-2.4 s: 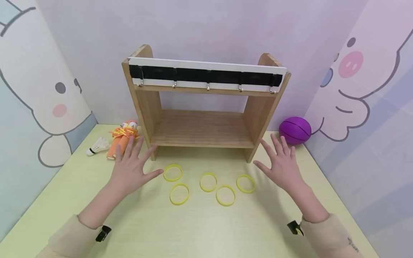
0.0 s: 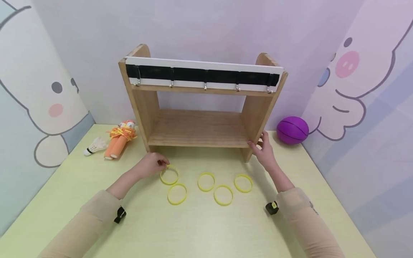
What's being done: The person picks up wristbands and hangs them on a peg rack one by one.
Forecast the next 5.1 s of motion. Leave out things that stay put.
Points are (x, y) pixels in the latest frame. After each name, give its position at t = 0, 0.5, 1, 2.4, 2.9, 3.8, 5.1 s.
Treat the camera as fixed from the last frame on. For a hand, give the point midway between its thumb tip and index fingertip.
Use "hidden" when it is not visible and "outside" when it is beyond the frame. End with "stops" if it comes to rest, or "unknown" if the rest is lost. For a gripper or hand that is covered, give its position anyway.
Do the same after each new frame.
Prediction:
yellow silicone wristband: (169, 176) (168, 165) (164, 145) (137, 90) (138, 97) stops
left hand: (165, 168) (165, 155) (159, 134) (123, 69) (126, 78) (147, 99) (179, 171)

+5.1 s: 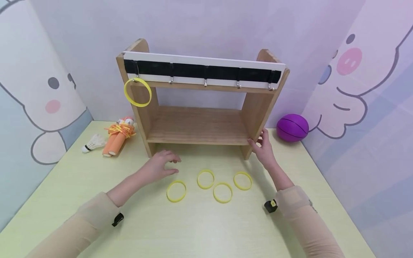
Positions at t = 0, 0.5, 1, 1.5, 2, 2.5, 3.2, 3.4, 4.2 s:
yellow silicone wristband: (176, 191) (176, 191) (176, 191) (175, 190) (175, 181) (180, 172) (189, 141) (188, 130) (171, 90)
left hand: (178, 169) (178, 181) (177, 184) (176, 181) (176, 174) (178, 165) (175, 136) (172, 124) (154, 89)

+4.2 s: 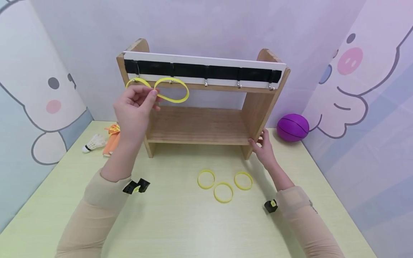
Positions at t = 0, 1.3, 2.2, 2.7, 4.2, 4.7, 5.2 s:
yellow silicone wristband: (206, 179) (206, 179) (206, 179) (206, 179) (203, 179) (206, 171) (205, 165)
left hand: (154, 89) (171, 114) (197, 162) (198, 176) (196, 179) (199, 174) (199, 167)

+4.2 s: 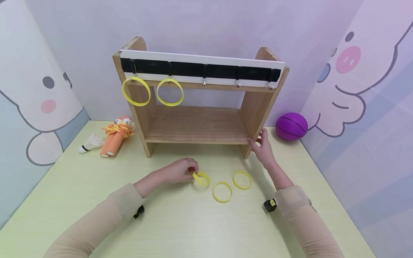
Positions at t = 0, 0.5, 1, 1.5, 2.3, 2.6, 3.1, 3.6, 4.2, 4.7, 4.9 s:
yellow silicone wristband: (201, 179) (204, 171) (203, 165) (204, 155) (202, 120) (203, 108) (201, 90) (202, 95) stops
left hand: (195, 179) (198, 174) (198, 167) (198, 156) (193, 122) (194, 109) (194, 93) (196, 99) (195, 112) (205, 138) (209, 148)

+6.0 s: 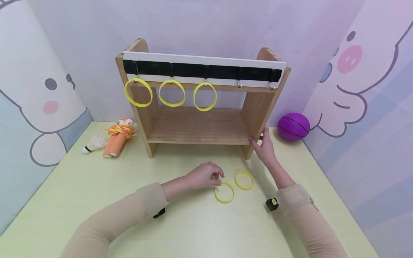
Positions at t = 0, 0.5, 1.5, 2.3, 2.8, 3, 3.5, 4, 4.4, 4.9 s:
yellow silicone wristband: (224, 192) (224, 192) (218, 195) (219, 186) (220, 176) (222, 169) (229, 154) (234, 131) (236, 108) (235, 92)
left hand: (223, 185) (222, 188) (220, 187) (220, 179) (219, 168) (219, 163) (220, 147) (220, 127) (221, 109) (223, 97)

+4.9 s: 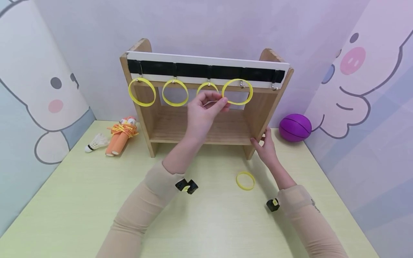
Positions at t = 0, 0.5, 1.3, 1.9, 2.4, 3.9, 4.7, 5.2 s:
yellow silicone wristband: (245, 181) (245, 181) (245, 181) (245, 181) (245, 181) (244, 181) (238, 182) (236, 178)
left hand: (226, 97) (226, 103) (230, 128) (233, 156) (237, 176) (236, 184) (235, 182) (235, 180)

